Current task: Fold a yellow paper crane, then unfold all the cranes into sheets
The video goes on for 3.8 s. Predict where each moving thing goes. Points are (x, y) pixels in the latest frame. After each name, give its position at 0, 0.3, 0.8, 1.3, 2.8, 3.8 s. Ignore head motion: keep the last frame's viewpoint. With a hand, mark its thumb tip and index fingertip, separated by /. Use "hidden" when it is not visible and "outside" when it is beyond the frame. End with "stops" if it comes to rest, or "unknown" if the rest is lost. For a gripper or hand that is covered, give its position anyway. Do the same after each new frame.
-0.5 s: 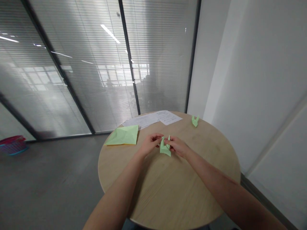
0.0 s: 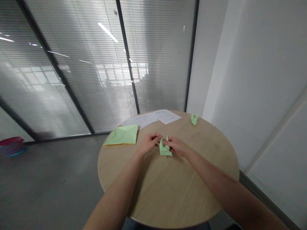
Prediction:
light green origami paper: (165, 149) (165, 150) (162, 147) (161, 143) (157, 137) (163, 139)
left hand: (162, 138)/(163, 139) (162, 137)/(162, 141) (159, 134)/(158, 138) (161, 138)/(160, 139) (153, 133)/(151, 127) (159, 134)/(158, 127)

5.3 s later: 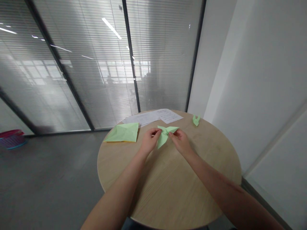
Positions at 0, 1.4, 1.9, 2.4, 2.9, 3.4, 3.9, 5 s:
left hand: (161, 131)/(162, 132) (163, 134)/(162, 138) (163, 135)/(161, 139) (159, 130)/(161, 134) (161, 135)/(161, 134) (161, 136)/(162, 134) (161, 136)/(161, 135) (165, 138)/(164, 138)
right hand: (169, 133)/(168, 132) (173, 130)/(172, 128) (174, 130)/(172, 128) (170, 133)/(169, 131) (167, 138)/(165, 138) (169, 137)/(166, 136) (166, 138)/(167, 137) (168, 136)/(171, 136)

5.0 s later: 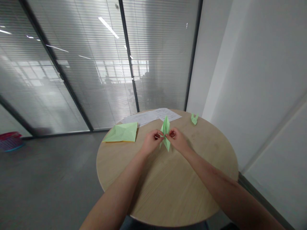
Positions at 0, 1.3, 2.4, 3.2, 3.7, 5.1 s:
left hand: (163, 137)/(163, 137) (162, 138)/(162, 134) (157, 132)/(157, 128) (158, 132)/(157, 127) (158, 130)/(156, 129) (157, 133)/(156, 135)
right hand: (166, 135)/(169, 135) (171, 136)/(170, 131) (169, 134)/(168, 131) (165, 133)/(164, 126) (166, 133)/(166, 129) (162, 137)/(163, 135)

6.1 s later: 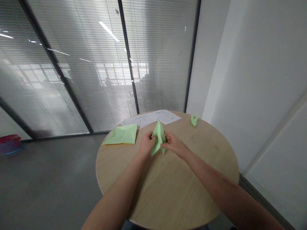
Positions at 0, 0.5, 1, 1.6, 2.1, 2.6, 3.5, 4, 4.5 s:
left hand: (155, 137)/(157, 138) (157, 140)/(159, 137) (155, 137)/(157, 137) (153, 133)/(154, 134) (154, 135)/(155, 134) (154, 133)/(156, 133) (147, 134)/(150, 133) (151, 131)/(153, 134) (153, 131)/(153, 135)
right hand: (160, 145)/(159, 132) (163, 138)/(162, 139) (165, 137)/(167, 138) (167, 136)/(169, 138) (168, 136)/(168, 137) (168, 138)/(166, 139) (170, 136)/(170, 137) (169, 133)/(166, 141) (168, 132)/(168, 135)

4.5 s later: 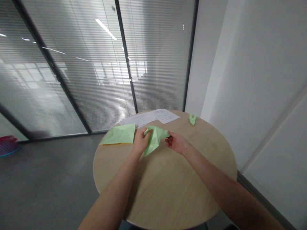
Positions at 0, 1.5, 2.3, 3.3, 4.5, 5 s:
left hand: (151, 131)/(152, 135) (150, 132)/(151, 134) (147, 130)/(149, 134) (150, 130)/(151, 137) (144, 128)/(143, 137) (139, 127)/(140, 136)
right hand: (167, 132)/(167, 134) (167, 139)/(160, 134) (166, 132)/(169, 134) (173, 128)/(172, 129) (170, 138)/(164, 137) (171, 135)/(167, 135)

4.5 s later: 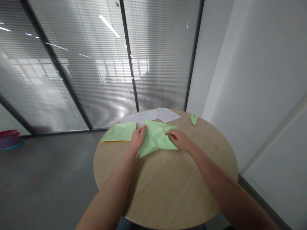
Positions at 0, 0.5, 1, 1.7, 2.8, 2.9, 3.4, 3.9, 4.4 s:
light green origami paper: (156, 136) (154, 134) (153, 130) (156, 137) (159, 135) (159, 132) (163, 140) stops
left hand: (145, 126)/(143, 135) (140, 125)/(141, 134) (139, 124)/(140, 132) (146, 128)/(145, 136) (139, 126)/(139, 132) (138, 126)/(139, 131) (162, 149)/(161, 138) (163, 147)/(159, 138) (154, 142)/(149, 135)
right hand: (170, 136)/(165, 136) (172, 134)/(168, 134) (174, 131)/(170, 131) (172, 127)/(173, 126) (171, 140)/(168, 129) (171, 138)/(170, 128) (172, 143)/(170, 135) (168, 141)/(170, 135) (170, 139)/(174, 134)

